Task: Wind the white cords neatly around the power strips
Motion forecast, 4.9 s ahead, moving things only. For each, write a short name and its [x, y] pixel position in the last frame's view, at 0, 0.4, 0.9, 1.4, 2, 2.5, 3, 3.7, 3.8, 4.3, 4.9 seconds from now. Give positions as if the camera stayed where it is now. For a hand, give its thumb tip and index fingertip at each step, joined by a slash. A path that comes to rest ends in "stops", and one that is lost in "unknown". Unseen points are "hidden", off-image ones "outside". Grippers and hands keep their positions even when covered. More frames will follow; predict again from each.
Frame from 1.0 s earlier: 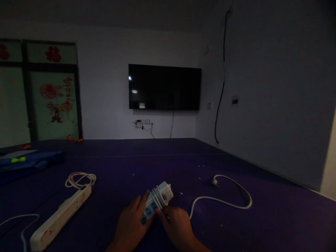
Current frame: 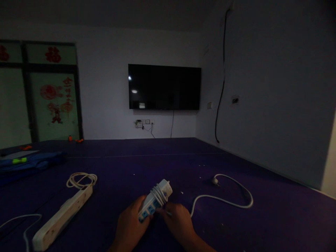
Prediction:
left hand: [146, 215]/[147, 198] [144, 213]/[150, 198] [152, 211]/[154, 202] [149, 206]/[146, 192] [150, 208]/[148, 196] [149, 211]/[147, 196] [151, 212]/[150, 193] [155, 219]/[150, 195] [156, 220]/[149, 195] [157, 217]/[152, 204] [157, 217]/[153, 204]
right hand: [161, 210]/[165, 218] [158, 214]/[165, 222] [162, 201]/[167, 223] [162, 202]/[167, 222] [162, 202]/[165, 219] [167, 204]/[166, 223] [163, 202]/[166, 222] stops

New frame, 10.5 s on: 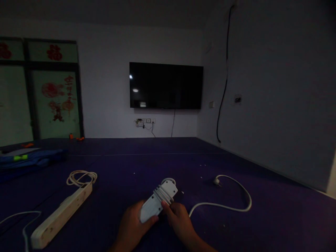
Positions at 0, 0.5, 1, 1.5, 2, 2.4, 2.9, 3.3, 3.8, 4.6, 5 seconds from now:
left hand: [158, 216]/[153, 206] [157, 216]/[153, 206] [153, 213]/[148, 198] [151, 211]/[147, 194] [153, 215]/[148, 197] [151, 216]/[150, 198] [151, 218]/[149, 199] [150, 219]/[150, 203] [147, 216]/[146, 201] [140, 213]/[149, 200] [152, 217]/[152, 201]

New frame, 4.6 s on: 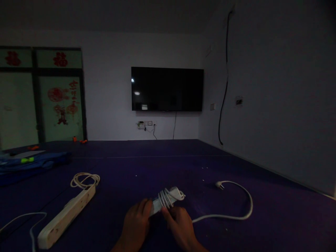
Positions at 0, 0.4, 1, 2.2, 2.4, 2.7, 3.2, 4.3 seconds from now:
left hand: [142, 216]/[151, 203] [154, 220]/[154, 204] [155, 216]/[152, 202] [150, 212]/[149, 196] [150, 214]/[151, 196] [151, 214]/[154, 197] [156, 218]/[153, 198] [155, 216]/[150, 209]
right hand: [162, 207]/[167, 226] [163, 202]/[168, 224] [170, 201]/[167, 224] [166, 201]/[167, 222] [165, 202]/[168, 222] [162, 203]/[167, 223] [164, 205]/[167, 224] [162, 207]/[169, 226]

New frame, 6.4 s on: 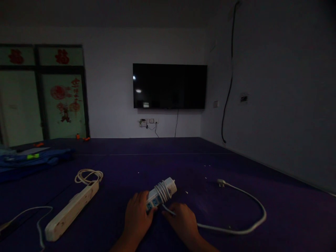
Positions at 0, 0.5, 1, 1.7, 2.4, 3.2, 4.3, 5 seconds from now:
white power strip with blue sockets and cord: [159, 195] [162, 197] [162, 199] [163, 199] [163, 198] [161, 200] [162, 202] [160, 203]
left hand: [150, 209]/[149, 195] [155, 210]/[154, 199] [155, 204]/[156, 203] [158, 208]/[158, 199] [155, 209]/[154, 196] [155, 213]/[152, 197] [156, 216]/[154, 197] [150, 211]/[151, 199]

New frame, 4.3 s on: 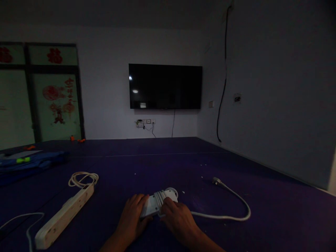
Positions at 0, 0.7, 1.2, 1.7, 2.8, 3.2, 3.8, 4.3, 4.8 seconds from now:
left hand: [152, 217]/[150, 198] [147, 212]/[147, 200] [151, 218]/[152, 204] [146, 215]/[153, 203] [153, 212]/[160, 204] [153, 209]/[157, 199] [154, 215]/[157, 202] [152, 213]/[155, 199] [150, 213]/[156, 201]
right hand: [164, 216]/[163, 215] [164, 219]/[168, 218] [165, 215]/[168, 214] [166, 213]/[166, 214] [167, 215]/[165, 215] [166, 216]/[164, 214] [167, 215]/[165, 214] [166, 216]/[165, 216] [166, 218]/[158, 200]

